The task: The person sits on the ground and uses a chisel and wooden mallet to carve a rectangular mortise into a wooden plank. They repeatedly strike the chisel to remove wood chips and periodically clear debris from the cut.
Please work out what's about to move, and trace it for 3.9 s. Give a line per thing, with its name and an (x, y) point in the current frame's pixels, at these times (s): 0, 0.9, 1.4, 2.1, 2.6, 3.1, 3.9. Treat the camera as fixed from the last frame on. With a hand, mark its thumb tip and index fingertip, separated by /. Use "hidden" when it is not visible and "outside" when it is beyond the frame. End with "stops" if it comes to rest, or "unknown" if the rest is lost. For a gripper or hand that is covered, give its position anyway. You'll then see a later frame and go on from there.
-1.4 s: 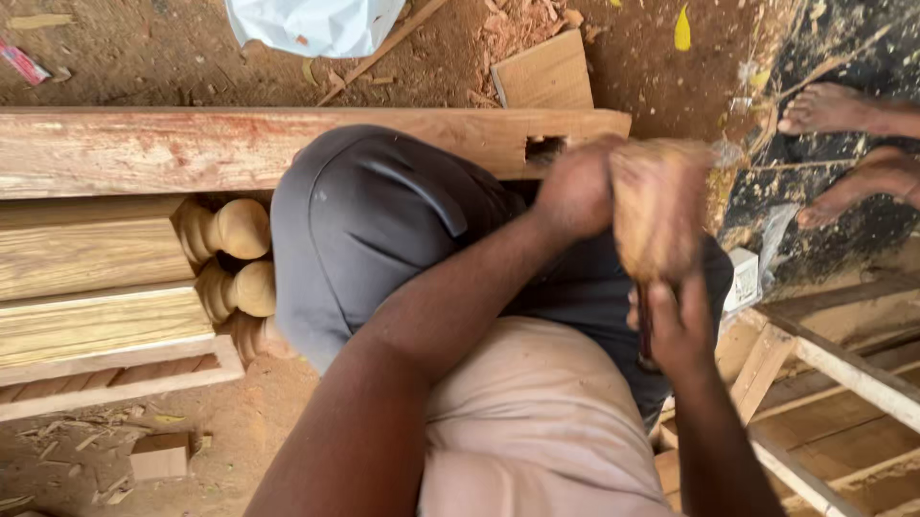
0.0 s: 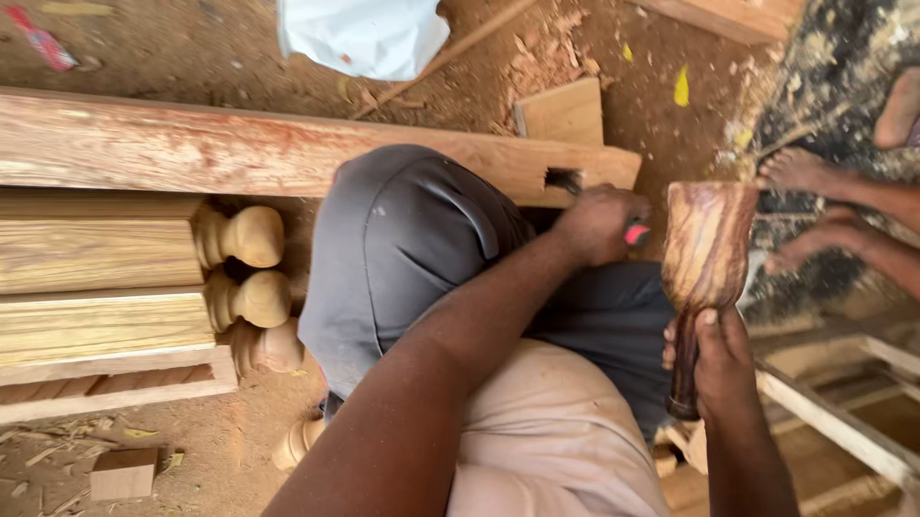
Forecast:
wooden mallet: (704, 266) (697, 237) (705, 232) (712, 223) (703, 214) (704, 243) (665, 250)
chisel with red-tipped handle: (598, 207) (600, 174) (611, 180) (612, 177) (603, 164) (606, 162) (597, 172)
left hand: (639, 226)/(651, 206) (671, 200)/(679, 172) (653, 203)/(669, 178) (671, 192)/(669, 170) (663, 194)/(673, 172) (661, 201)/(676, 173) (650, 210)/(655, 187)
right hand: (703, 302)/(690, 289) (694, 290)/(701, 269) (714, 280)/(707, 263) (708, 270)/(719, 245) (706, 280)/(717, 247) (708, 305)/(713, 269) (664, 302)/(658, 285)

